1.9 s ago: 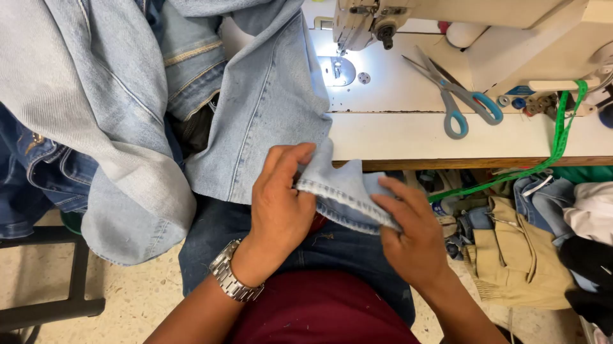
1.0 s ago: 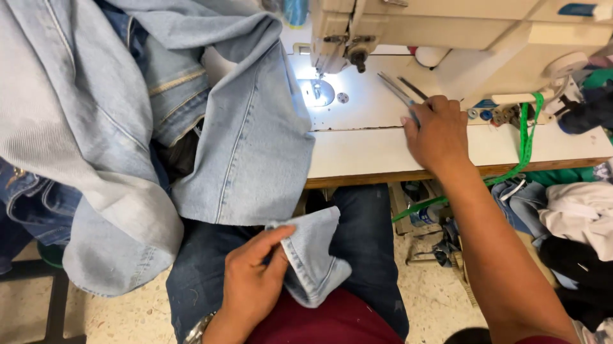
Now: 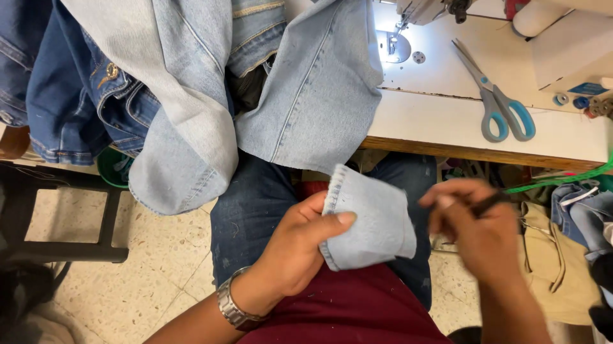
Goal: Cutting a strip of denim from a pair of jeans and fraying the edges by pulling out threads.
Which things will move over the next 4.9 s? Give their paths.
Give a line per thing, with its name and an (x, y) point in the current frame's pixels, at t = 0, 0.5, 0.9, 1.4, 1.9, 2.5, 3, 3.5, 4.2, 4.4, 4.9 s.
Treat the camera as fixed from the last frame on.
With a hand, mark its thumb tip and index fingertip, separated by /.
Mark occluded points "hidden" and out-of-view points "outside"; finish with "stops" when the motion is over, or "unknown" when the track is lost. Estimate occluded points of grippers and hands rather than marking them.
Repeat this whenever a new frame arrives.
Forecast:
light blue denim hem piece: (369, 220) (359, 211) (351, 206) (345, 207) (350, 210) (349, 211) (348, 221) (343, 231) (373, 256) (369, 260) (366, 261)
thin dark metal blade: (485, 204) (456, 236) (391, 277) (352, 292) (348, 297) (343, 296) (333, 298) (339, 305) (379, 303) (384, 288) (382, 298)
left hand: (352, 218)/(359, 207) (323, 196)/(336, 205) (312, 198)/(333, 211) (333, 230)/(331, 243) (335, 234)/(337, 247) (337, 240)/(337, 255) (335, 247)/(333, 267) (336, 252)/(321, 272) (356, 268)/(360, 261) (353, 271)/(351, 246) (354, 280)/(349, 255)
right hand: (441, 201)/(437, 194) (395, 207)/(404, 189) (404, 241)/(385, 216) (368, 262)/(366, 229) (373, 260)/(367, 232) (366, 263)/(363, 235) (357, 271)/(355, 243) (361, 278)/(356, 249) (381, 266)/(367, 256) (382, 260)/(367, 243) (375, 270)/(358, 261)

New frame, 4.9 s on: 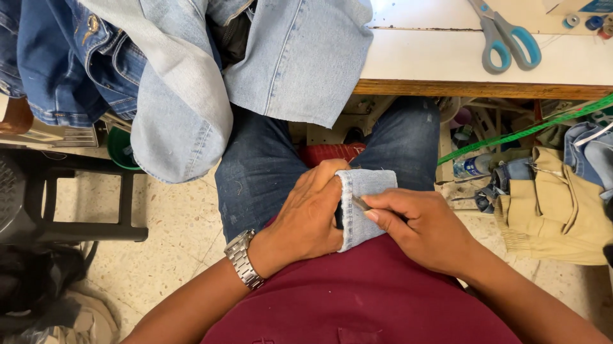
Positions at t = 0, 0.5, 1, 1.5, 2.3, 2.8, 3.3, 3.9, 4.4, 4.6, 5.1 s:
light blue denim hem piece: (364, 203) (353, 192) (357, 190) (354, 194) (355, 201) (357, 208) (356, 201) (358, 200) (353, 214) (351, 215) (353, 203)
thin dark metal blade: (364, 204) (357, 219) (358, 197) (354, 211) (365, 198) (361, 205) (357, 214) (361, 227) (386, 202) (363, 207) (355, 216)
left hand: (353, 221)/(346, 198) (349, 216)/(340, 183) (344, 210)/(344, 179) (340, 218)/(339, 186) (348, 206)/(351, 198) (344, 223)/(338, 198) (343, 224)/(338, 197) (348, 227)/(340, 193) (345, 209)/(328, 223) (364, 216)/(336, 209) (354, 224)/(340, 197)
right hand: (371, 208)/(355, 201) (366, 223)/(353, 217) (365, 200)/(352, 190) (359, 216)/(347, 210) (367, 206)/(360, 209) (361, 213)/(352, 202) (363, 219)/(349, 216) (366, 231)/(359, 233) (350, 216)/(364, 221) (372, 217)/(355, 206) (361, 225)/(353, 213)

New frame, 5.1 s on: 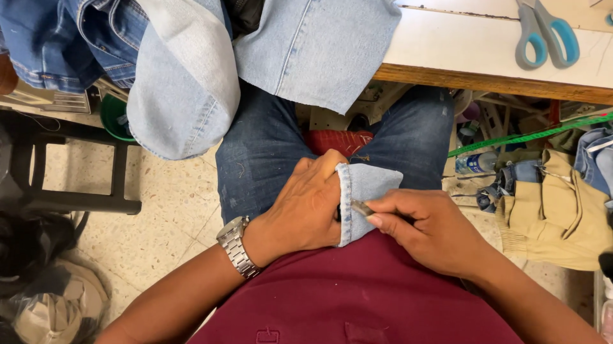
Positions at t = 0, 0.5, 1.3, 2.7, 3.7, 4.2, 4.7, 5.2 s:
light blue denim hem piece: (364, 196) (362, 192) (362, 189) (352, 195) (352, 193) (342, 172) (352, 169) (346, 154)
thin dark metal blade: (365, 209) (366, 205) (362, 214) (360, 197) (354, 206) (359, 195) (365, 181) (390, 172)
left hand: (362, 217)/(351, 188) (361, 213)/(350, 181) (364, 214)/(353, 178) (340, 206)/(327, 192) (335, 214)/(331, 198) (331, 179)/(331, 162) (349, 195)/(348, 205) (342, 187)/(340, 192)
right hand: (371, 220)/(363, 207) (372, 215)/(363, 207) (368, 224)/(359, 212) (364, 203)/(353, 196) (361, 209)/(353, 212) (347, 183)/(358, 184) (375, 191)/(359, 178) (404, 193)/(393, 163)

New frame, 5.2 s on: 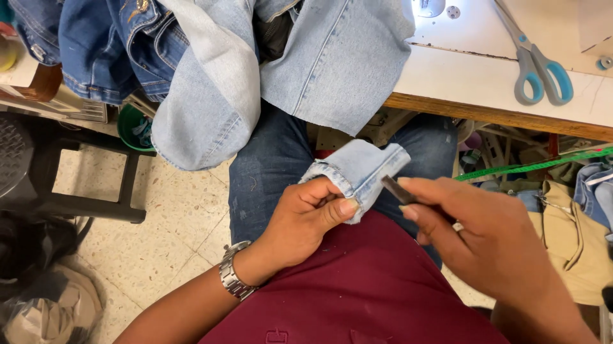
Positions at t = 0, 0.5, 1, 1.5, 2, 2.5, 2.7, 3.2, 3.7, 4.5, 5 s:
light blue denim hem piece: (358, 174) (361, 173) (357, 175) (356, 182) (362, 172) (350, 166) (352, 174) (354, 175) (342, 193) (347, 220) (346, 224)
thin dark metal blade: (399, 192) (371, 199) (367, 202) (363, 210) (425, 166) (415, 164) (412, 164) (403, 162) (372, 184) (379, 145) (383, 137)
left hand: (354, 204)/(351, 209) (353, 205)/(355, 202) (354, 207)/(355, 207) (359, 218)/(357, 223) (347, 202)/(352, 159) (330, 178)/(319, 162) (324, 176)/(320, 174) (337, 187)/(340, 179) (340, 208)/(347, 178) (334, 236)/(351, 183) (335, 248)/(355, 184)
right hand: (412, 213)/(402, 184) (381, 215)/(376, 190) (378, 215)/(377, 195) (375, 227)/(373, 207) (427, 174)/(433, 163) (354, 182)/(376, 183) (361, 187)/(383, 197) (395, 161)/(382, 156) (371, 201)/(374, 177) (386, 157)/(399, 174) (388, 151)/(398, 161)

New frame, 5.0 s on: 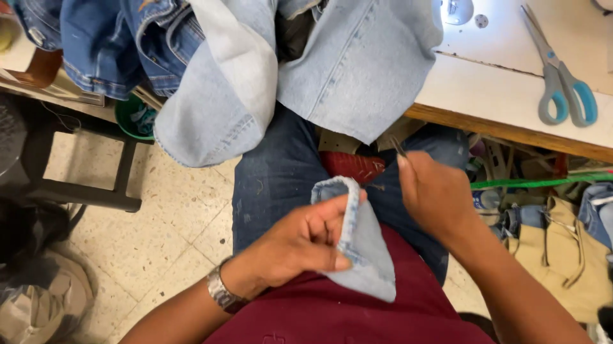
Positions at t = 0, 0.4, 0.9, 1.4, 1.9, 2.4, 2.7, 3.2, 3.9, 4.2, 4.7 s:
light blue denim hem piece: (360, 241) (361, 242) (360, 238) (357, 242) (349, 240) (356, 244) (361, 249) (371, 223) (349, 205) (348, 205) (359, 200)
thin dark metal blade: (398, 148) (393, 165) (385, 191) (454, 211) (384, 195) (393, 160) (404, 161) (425, 164) (374, 199) (371, 201) hidden
left hand: (349, 267)/(370, 199) (355, 269)/(379, 203) (356, 247)/(375, 197) (348, 248)/(369, 207) (354, 222)/(363, 204) (351, 251)/(364, 188) (352, 278)/(377, 191) (345, 255)/(398, 174) (357, 225)/(363, 194) (351, 218)/(364, 198) (356, 255)/(376, 198)
right hand: (403, 163)/(412, 173) (367, 222)/(376, 231) (392, 203)/(394, 194) (418, 209)/(412, 210) (398, 217)/(392, 198) (404, 173)/(403, 158) (415, 170)/(411, 167) (428, 183)/(429, 178) (384, 208)/(383, 201) (382, 210)/(379, 204) (373, 213)/(381, 227)

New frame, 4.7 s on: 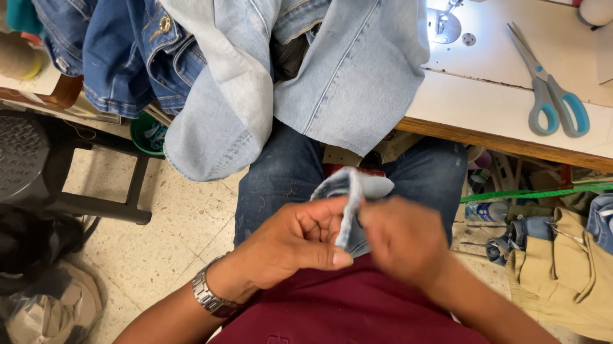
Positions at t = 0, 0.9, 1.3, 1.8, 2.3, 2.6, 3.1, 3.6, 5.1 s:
light blue denim hem piece: (351, 208) (348, 219) (329, 185) (334, 210) (333, 218) (331, 216) (327, 209) (335, 179) (336, 239)
thin dark metal blade: hidden hidden hidden hidden (390, 207) (393, 214) (375, 215) (378, 204) (369, 252)
left hand: (347, 261)/(368, 207) (337, 282)/(363, 205) (335, 172)/(340, 143) (339, 211)/(344, 227) (350, 230)/(354, 225) (349, 230)/(347, 213) (344, 213)/(354, 213) (332, 203)/(340, 206) (343, 232)/(336, 263)
right hand: (369, 222)/(378, 236) (396, 176)/(399, 172) (336, 238)/(341, 211) (357, 209)/(351, 196) (355, 212)/(356, 198) (356, 208)/(359, 202) (368, 219)/(363, 194) (383, 219)/(380, 194) (384, 264)/(364, 255)

